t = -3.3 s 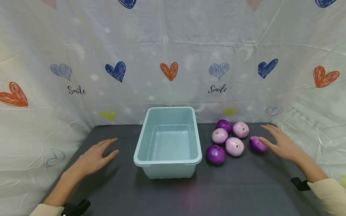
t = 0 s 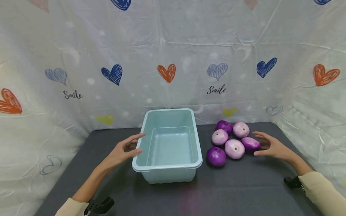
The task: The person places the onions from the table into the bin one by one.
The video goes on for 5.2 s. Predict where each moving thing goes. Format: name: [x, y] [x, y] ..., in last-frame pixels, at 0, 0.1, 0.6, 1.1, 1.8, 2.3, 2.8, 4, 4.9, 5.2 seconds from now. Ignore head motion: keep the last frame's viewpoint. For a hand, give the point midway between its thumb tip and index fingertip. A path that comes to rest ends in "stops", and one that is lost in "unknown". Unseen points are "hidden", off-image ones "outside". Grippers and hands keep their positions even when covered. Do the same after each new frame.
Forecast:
small oval purple onion: [250, 144] [251, 145] [252, 144] [259, 138] [240, 129] [228, 125] [217, 117] [169, 156] stops
right hand: [241, 142] [239, 142] [238, 143] [246, 136] [228, 128] [216, 123] [206, 116] [187, 115] [220, 126] [225, 133]

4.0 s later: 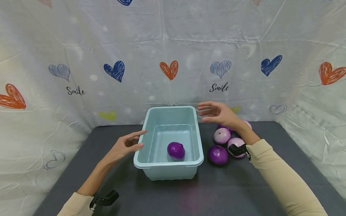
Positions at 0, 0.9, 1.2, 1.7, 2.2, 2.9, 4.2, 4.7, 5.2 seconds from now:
large pale purple onion: [237, 145] [237, 145] [237, 145] [237, 145] [237, 147] [239, 147] [240, 129] [227, 125] [219, 122]
right hand: [190, 113] [222, 124] [227, 132] [228, 142] [224, 145] [226, 144] [230, 126] [218, 121] [209, 119]

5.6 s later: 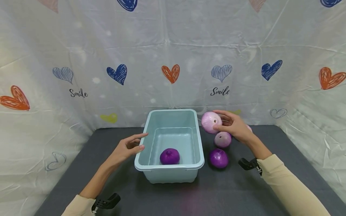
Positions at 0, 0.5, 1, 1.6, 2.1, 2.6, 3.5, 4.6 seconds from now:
large pale purple onion: [211, 122] [198, 120] [187, 120] [183, 147] stops
right hand: [202, 120] [189, 117] [179, 117] [192, 118] [207, 126] [214, 138] [211, 153] [208, 156]

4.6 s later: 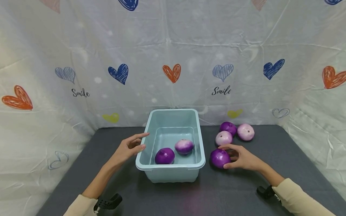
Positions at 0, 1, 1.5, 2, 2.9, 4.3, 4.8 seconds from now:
round purple onion: [220, 158] [229, 146] [228, 136] [223, 130] [208, 124] [177, 136] [177, 136]
right hand: [210, 155] [220, 143] [219, 134] [214, 128] [199, 122] [184, 113] [196, 115]

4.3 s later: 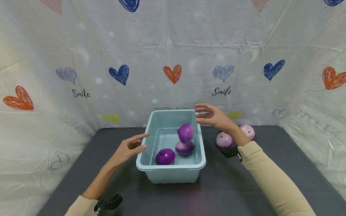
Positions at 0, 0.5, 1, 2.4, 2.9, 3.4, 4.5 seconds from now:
right hand: [185, 113] [196, 115] [208, 119] [241, 129] [237, 130] [234, 129] [239, 128]

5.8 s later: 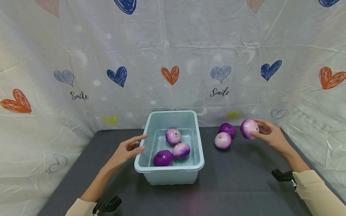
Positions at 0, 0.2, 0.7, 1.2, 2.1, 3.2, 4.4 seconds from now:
round pale purple onion: [249, 129] [247, 128] [237, 127] [222, 124] [204, 122] [177, 157] [177, 157]
right hand: [238, 126] [236, 125] [227, 123] [212, 120] [196, 118] [184, 120] [214, 128]

